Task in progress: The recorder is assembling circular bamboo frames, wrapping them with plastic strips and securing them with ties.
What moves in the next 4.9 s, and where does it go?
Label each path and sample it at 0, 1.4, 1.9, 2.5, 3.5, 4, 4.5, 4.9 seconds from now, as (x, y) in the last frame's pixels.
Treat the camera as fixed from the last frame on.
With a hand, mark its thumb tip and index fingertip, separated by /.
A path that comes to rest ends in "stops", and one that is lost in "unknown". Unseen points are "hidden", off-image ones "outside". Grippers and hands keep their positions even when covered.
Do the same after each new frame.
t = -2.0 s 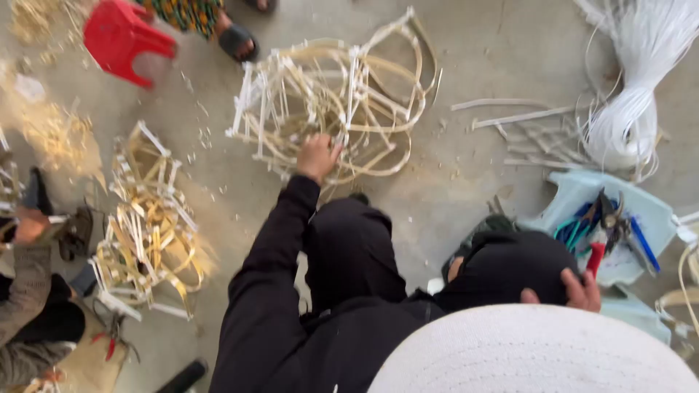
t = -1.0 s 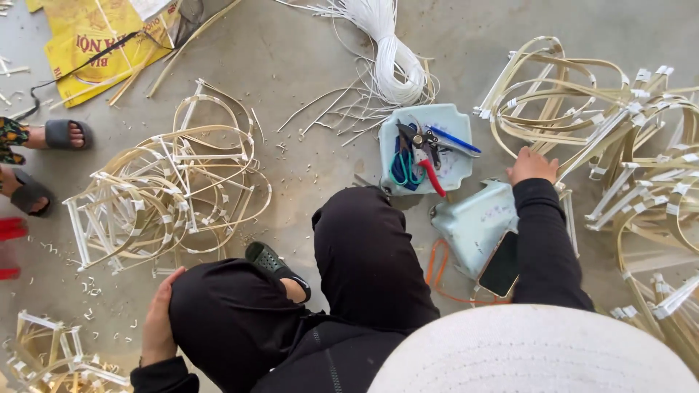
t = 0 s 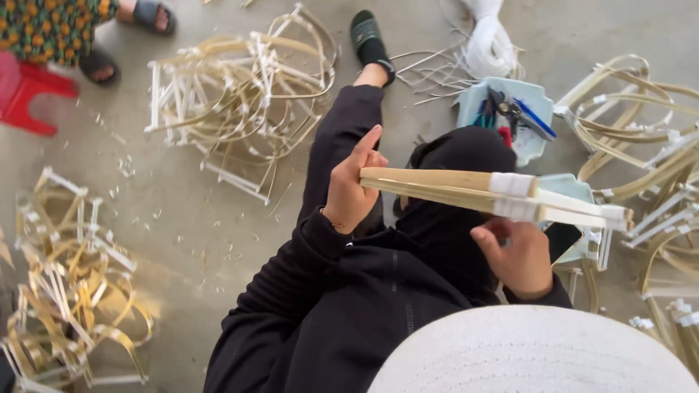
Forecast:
D-shaped bamboo frame with white crossbar: (491, 196) (359, 110) (369, 116) (389, 125) (386, 121) (385, 133) (372, 129) (395, 140)
dark blue cloth: (485, 115) (485, 115) (485, 115) (486, 113) (384, 103) (365, 140) (347, 153) (338, 159)
green-handled scissors: (487, 111) (487, 111) (496, 90) stops
left hand: (374, 162)/(377, 128) (379, 139)/(389, 149) (372, 142)/(377, 144) (369, 174)/(379, 162) (361, 184)/(371, 180) (357, 189)/(367, 178) (353, 184)/(362, 178) (354, 188)/(360, 181)
right hand: (475, 236)/(485, 230) (475, 148)/(476, 145) (492, 115)/(499, 103) (479, 113)/(497, 110) (400, 129)/(392, 124) (390, 150)/(379, 145) (374, 169)/(357, 161) (363, 161)/(349, 152)

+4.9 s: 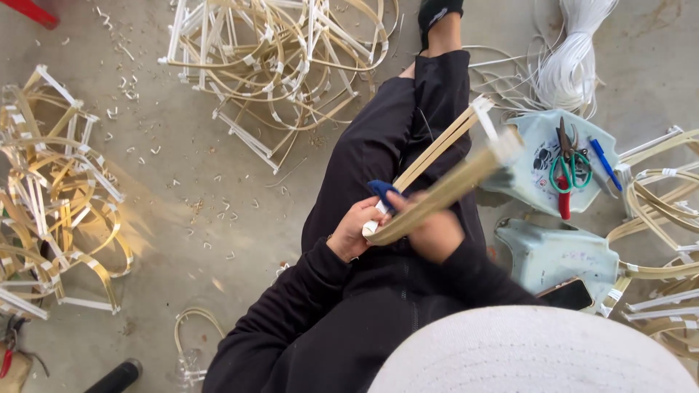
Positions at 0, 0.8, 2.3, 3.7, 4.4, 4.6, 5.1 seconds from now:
D-shaped bamboo frame with white crossbar: (442, 175) (435, 161) (451, 173) (436, 166) (437, 169) (426, 176) (417, 174)
dark blue cloth: (383, 193) (462, 113) (444, 150) (429, 144) (449, 162) (454, 167) (427, 191)
left hand: (382, 213)/(390, 206) (393, 218)/(405, 207) (400, 224)/(413, 212) (391, 217)/(406, 200) (395, 218)/(409, 215) (389, 228)/(402, 218) (388, 234)/(397, 222)
right hand: (408, 200)/(396, 187) (467, 156)/(465, 152) (452, 186)/(444, 180) (435, 140)/(450, 136) (453, 143)/(464, 131) (454, 140)/(462, 131) (414, 192)/(416, 173)

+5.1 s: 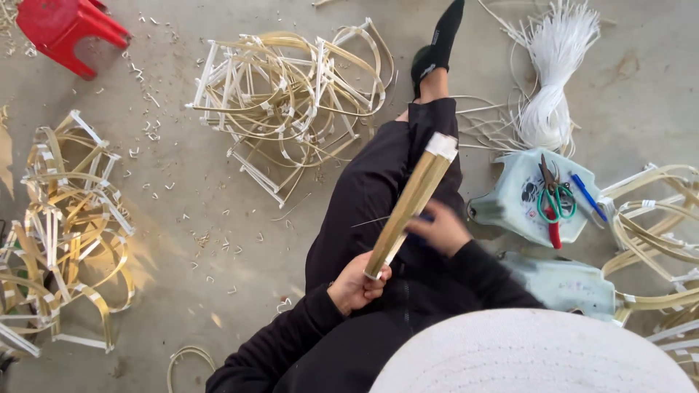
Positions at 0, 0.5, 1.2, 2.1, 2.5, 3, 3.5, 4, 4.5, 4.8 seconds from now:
D-shaped bamboo frame with white crossbar: (411, 205) (380, 254) (375, 258) (445, 205) (388, 183) (392, 189) (382, 229) (369, 239) (422, 186) (425, 214)
dark blue cloth: (421, 222) (399, 261) (417, 227) (443, 185) (395, 229) (404, 215) (405, 221) (477, 198) (518, 204) (518, 204)
left hand: (383, 263)/(392, 252) (396, 202)/(405, 198) (399, 223)/(403, 226) (393, 237)/(399, 235) (379, 236)/(384, 238) (389, 241)/(392, 234) (389, 241)/(393, 239) (384, 233)/(382, 244) (391, 215)/(379, 207) (383, 196)/(369, 164)
right hand: (408, 222)/(410, 204) (384, 258)/(384, 262) (409, 208)/(402, 201) (438, 179)/(442, 176) (388, 221)/(387, 209) (392, 211)/(394, 210) (394, 215)/(395, 214) (481, 186)/(488, 182) (391, 254)/(411, 217) (463, 234)/(451, 227)

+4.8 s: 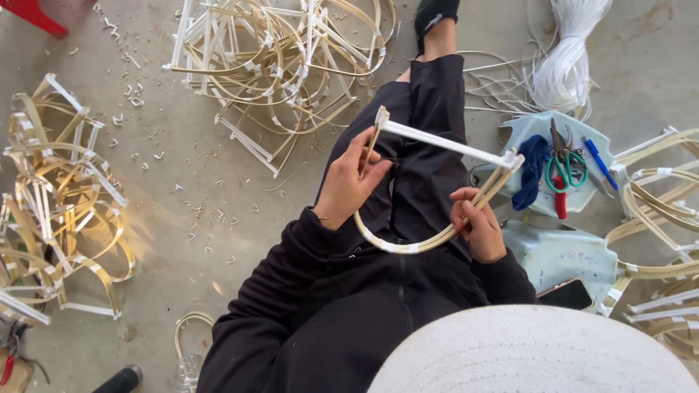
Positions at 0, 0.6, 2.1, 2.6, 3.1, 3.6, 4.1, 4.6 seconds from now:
D-shaped bamboo frame with white crossbar: (431, 183) (374, 152) (361, 17) stops
D-shaped bamboo frame with white crossbar: hidden hidden hidden hidden hidden (463, 160) (446, 227) (443, 227)
tangled pile of bamboo frames: (278, 60) (278, 60) (278, 60) (247, 60) (152, 135) stops
left hand: (386, 164)/(369, 129) (306, 136)/(310, 128) (358, 90)/(353, 73) (322, 85)/(313, 47) (281, 137)/(279, 128) (443, 233)/(446, 213) (425, 218)/(441, 206) (428, 223)/(436, 220)
right hand: (471, 201)/(458, 195) (448, 230)/(445, 196) unknown

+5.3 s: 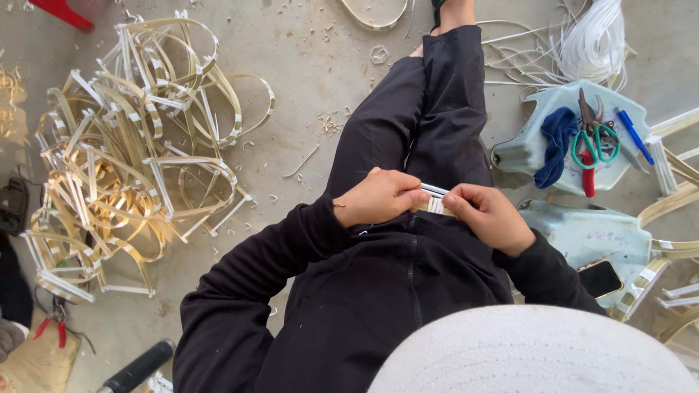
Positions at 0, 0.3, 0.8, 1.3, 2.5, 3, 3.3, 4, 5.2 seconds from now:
D-shaped bamboo frame with white crossbar: (433, 200) (453, 201) (457, 94) (458, 114) (442, 137) (448, 156) (451, 175) (455, 130) (439, 72)
green-handled scissors: (592, 134) (592, 134) (589, 126) (557, 169) (457, 242) (586, 164) (604, 140) stops
left hand: (426, 198)/(415, 204) (427, 208)/(426, 210) (424, 119)/(436, 119) (454, 147)/(473, 146) (445, 172)/(467, 165) (447, 209)/(448, 180) (435, 205)/(441, 225) (400, 166)/(404, 173) (407, 130)/(414, 116)
right hand: (449, 202)/(447, 212) (487, 190)/(483, 182) (602, 145)/(615, 121) (551, 172)/(549, 162) (469, 227)/(439, 236) (576, 154)/(596, 147) (563, 146)/(592, 121) (504, 125)/(508, 108) (529, 149)/(525, 144)

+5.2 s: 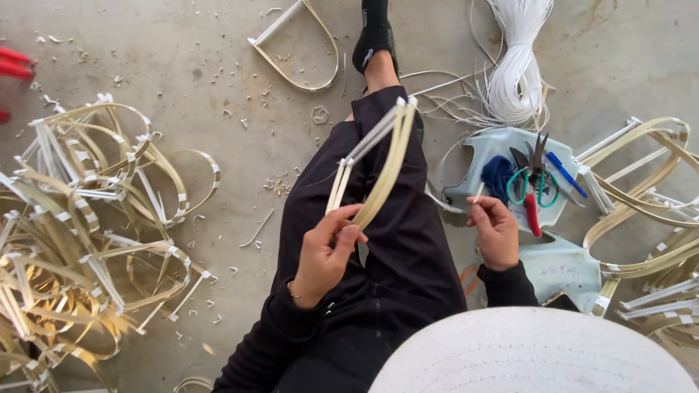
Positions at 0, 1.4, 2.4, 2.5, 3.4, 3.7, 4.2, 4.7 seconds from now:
D-shaped bamboo frame with white crossbar: (374, 166) (409, 240) (413, 280) (416, 282) (395, 283) (393, 288) (384, 285) (391, 284)
white plastic strip: (453, 202) (458, 241) (430, 287) (428, 299) (543, 330) (497, 337) (478, 344) (396, 325)
left hand: (353, 225)/(358, 208) (378, 255)/(389, 244) (399, 303)/(407, 292) (399, 307)/(407, 290) (377, 275)/(376, 275) (381, 291)/(378, 270) (374, 290)/(369, 272) (374, 289)/(374, 272)
right hand: (476, 207)/(471, 202) (476, 285)/(473, 280) (433, 291)/(433, 275) (453, 284)/(456, 273) (516, 275)/(506, 244) (465, 289)/(444, 279) (434, 298)/(420, 300) (393, 307)/(372, 305)

